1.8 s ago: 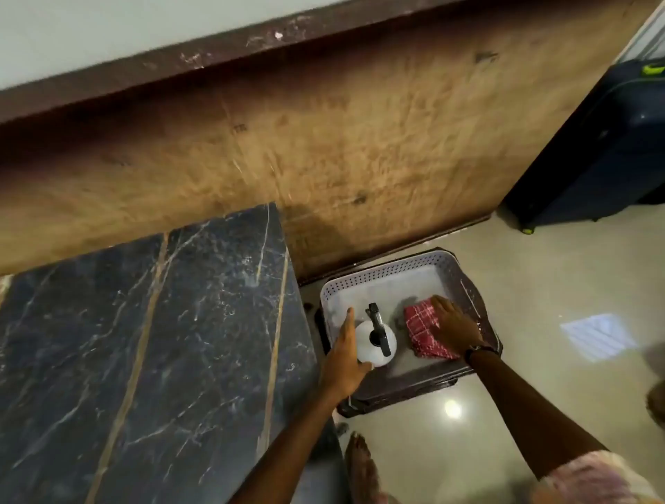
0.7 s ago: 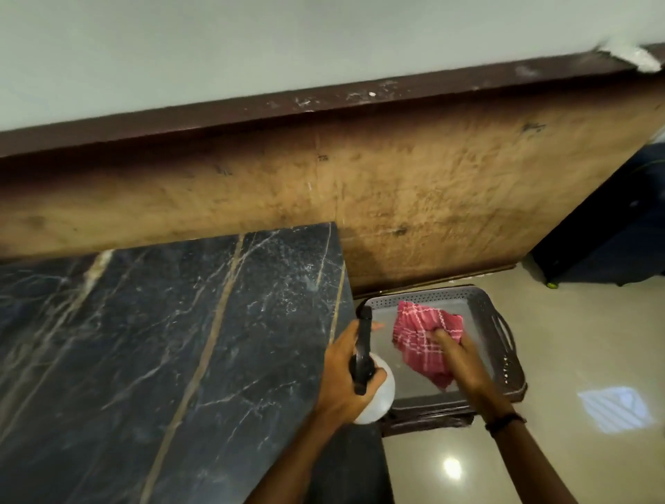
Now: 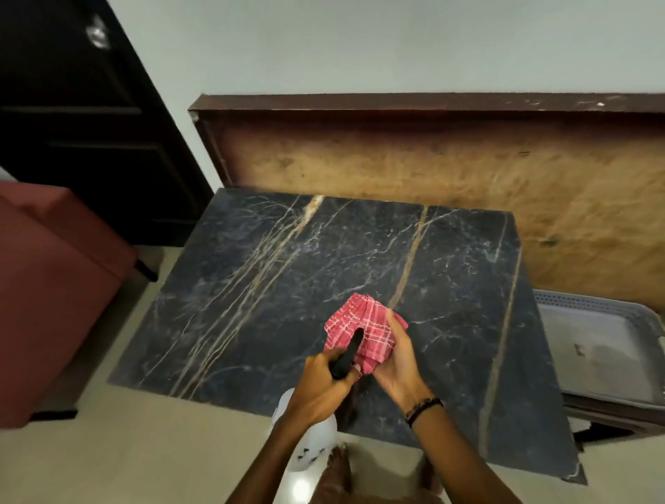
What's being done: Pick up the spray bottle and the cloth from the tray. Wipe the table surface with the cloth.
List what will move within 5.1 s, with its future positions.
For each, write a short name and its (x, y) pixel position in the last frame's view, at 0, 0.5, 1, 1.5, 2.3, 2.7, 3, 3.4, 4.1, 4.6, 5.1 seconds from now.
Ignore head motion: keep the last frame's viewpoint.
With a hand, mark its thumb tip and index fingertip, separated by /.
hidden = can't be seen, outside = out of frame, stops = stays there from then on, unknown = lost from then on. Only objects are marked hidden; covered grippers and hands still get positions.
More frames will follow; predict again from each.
white spray bottle with black nozzle: (310, 416) (235, 458) (201, 455) (122, 436) (44, 398) (44, 388) (48, 380) (68, 355) (104, 311) (126, 288) (144, 264)
red checked cloth: (363, 328) (294, 341) (252, 344) (186, 339) (167, 311) (177, 358) (161, 299) (192, 318) (208, 264) (213, 266) (201, 245)
left hand: (357, 368)/(356, 372) (294, 388)/(288, 397) (258, 381)/(249, 388) (175, 373)/(165, 374) (86, 351)/(80, 353) (86, 342)/(82, 343) (91, 335)/(83, 337) (109, 315)/(104, 316) (140, 278)/(134, 281) (159, 256)/(154, 260) (177, 237)/(170, 236)
right hand: (383, 312)/(363, 311) (321, 313)/(296, 319) (275, 310)/(249, 325) (192, 314)/(184, 319) (143, 342)/(157, 313) (163, 397)/(164, 367) (144, 327)/(153, 299) (180, 345)/(184, 321) (197, 287)/(201, 267) (207, 292)/(201, 274) (189, 269)/(185, 249)

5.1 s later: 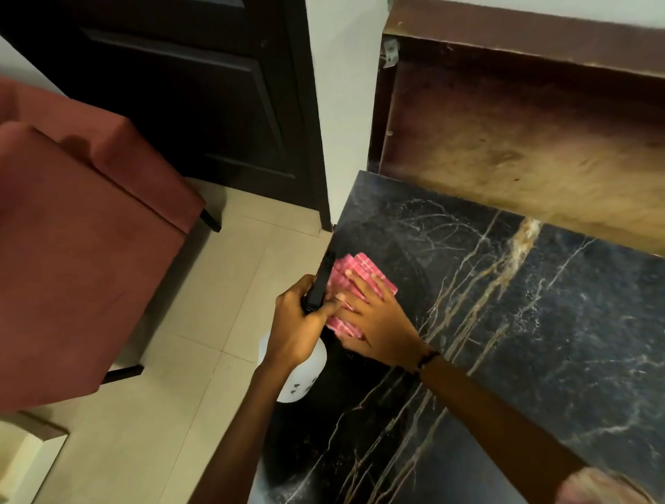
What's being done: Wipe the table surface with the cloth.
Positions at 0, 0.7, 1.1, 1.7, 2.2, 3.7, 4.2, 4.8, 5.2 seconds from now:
white spray bottle with black nozzle: (295, 351) (329, 325) (359, 330) (392, 354) (390, 401) outside outside outside outside
red checked cloth: (357, 293) (434, 241) (423, 251) (484, 286) (456, 298) (434, 457) outside outside outside
left hand: (341, 297)/(332, 298) (372, 273)/(364, 276) (407, 280)/(397, 284) (441, 304)/(430, 306) (437, 346)/(426, 347) outside outside outside outside
right hand: (335, 326)/(327, 288) (410, 271)/(411, 235) (404, 283)/(400, 249) (458, 319)/(458, 278) (426, 333)/(431, 291) (390, 494)/(402, 443) outside/(475, 500) outside outside

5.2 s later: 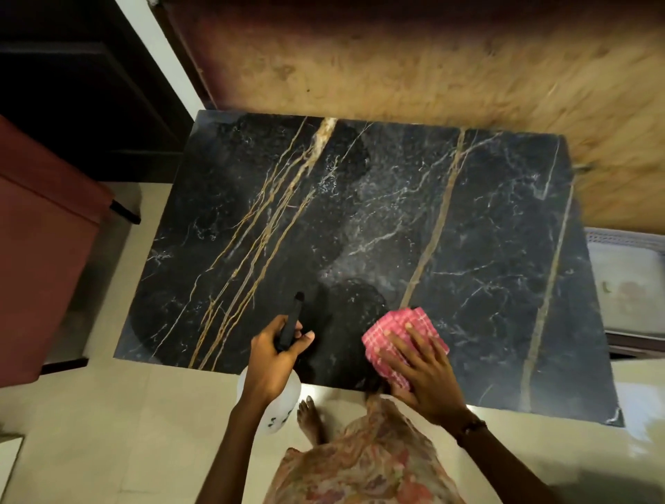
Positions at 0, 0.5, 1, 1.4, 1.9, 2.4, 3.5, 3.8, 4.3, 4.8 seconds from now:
white spray bottle with black nozzle: (271, 383) (298, 336) (312, 285) (322, 241) (329, 216) (342, 207) (390, 224) (395, 228) (400, 258) (409, 310)
red checked cloth: (403, 344) (395, 293) (397, 245) (374, 215) (382, 170) (350, 156) (536, 154) (566, 203) (431, 214) (509, 250)
left hand: (310, 334)/(303, 332) (333, 292)/(324, 291) (346, 246)/(338, 246) (354, 210)/(349, 205) (359, 186)/(354, 183) (371, 179)/(366, 176) (426, 199)/(420, 198) (431, 202)/(426, 198) (430, 231)/(430, 226) (438, 275)/(436, 272)
right hand: (391, 382)/(382, 348) (387, 330)/(373, 297) (387, 279)/(377, 246) (365, 246)/(355, 216) (372, 199)/(364, 172) (341, 184)/(333, 162) (505, 169)/(520, 149) (525, 194)/(550, 186) (417, 242)/(413, 217) (472, 258)/(489, 234)

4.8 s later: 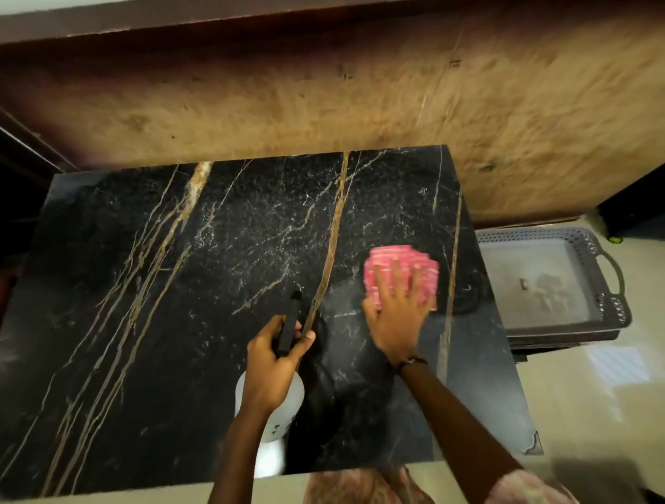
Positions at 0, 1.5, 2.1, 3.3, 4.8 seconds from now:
white spray bottle with black nozzle: (272, 387) outside outside (398, 374) (352, 261)
red checked cloth: (401, 279) (515, 429) (518, 405) (474, 279) (362, 150)
left hand: (309, 334)/(302, 332) (356, 483)/(345, 475) (353, 461)/(346, 456) (427, 322)/(420, 319) (377, 223)/(365, 224)
right hand: (365, 294)/(380, 264) (470, 450)/(485, 413) (488, 424)/(517, 399) (447, 306)/(457, 272) (338, 170)/(340, 147)

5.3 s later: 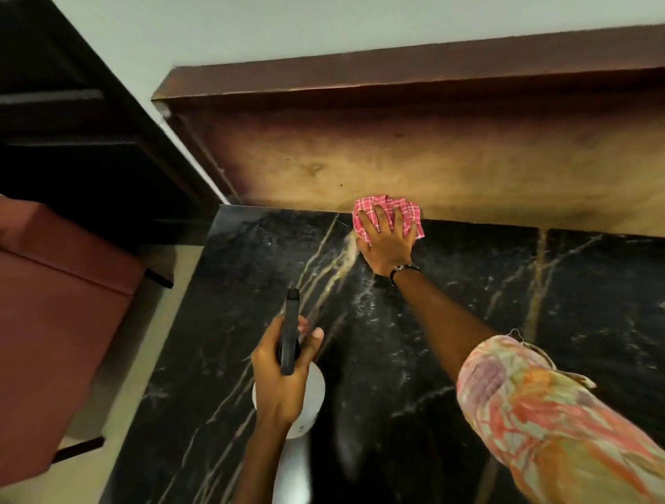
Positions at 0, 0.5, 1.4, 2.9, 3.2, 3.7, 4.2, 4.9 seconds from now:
white spray bottle with black nozzle: (289, 386) (136, 377) (89, 413) outside outside outside outside outside
red checked cloth: (388, 219) (234, 216) (227, 229) outside outside outside (246, 481) (249, 484)
left hand: (320, 333)/(312, 325) (161, 327)/(158, 326) (120, 357)/(112, 356) outside outside outside outside/(112, 471) outside/(127, 452)
right hand: (358, 238)/(363, 212) (210, 238)/(209, 217) (205, 254)/(206, 234) outside outside outside outside/(217, 494) outside/(223, 474)

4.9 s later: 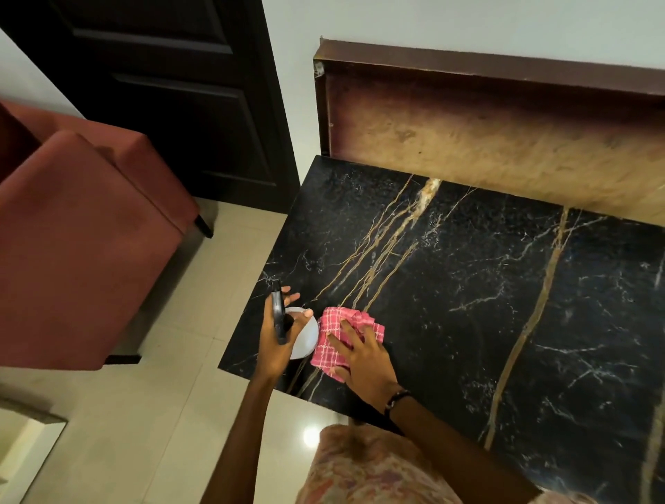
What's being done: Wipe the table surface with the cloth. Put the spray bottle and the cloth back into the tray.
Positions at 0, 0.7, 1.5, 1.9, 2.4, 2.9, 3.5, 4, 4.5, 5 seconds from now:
white spray bottle with black nozzle: (291, 329) (320, 313) outside outside outside outside stops
red checked cloth: (346, 341) (350, 344) (350, 344) (350, 344) (350, 344) (350, 344) (349, 342) (359, 338) (514, 308) outside
left hand: (312, 312)/(288, 289) (328, 308)/(309, 290) outside outside outside (659, 383)/(644, 363) (347, 341)/(323, 335) (362, 330)/(353, 322) (536, 308)/(519, 289) outside
right hand: (331, 367)/(330, 331) (316, 341)/(324, 285) outside outside outside outside (381, 362)/(375, 333) (383, 356)/(381, 332) (540, 324)/(519, 305) outside

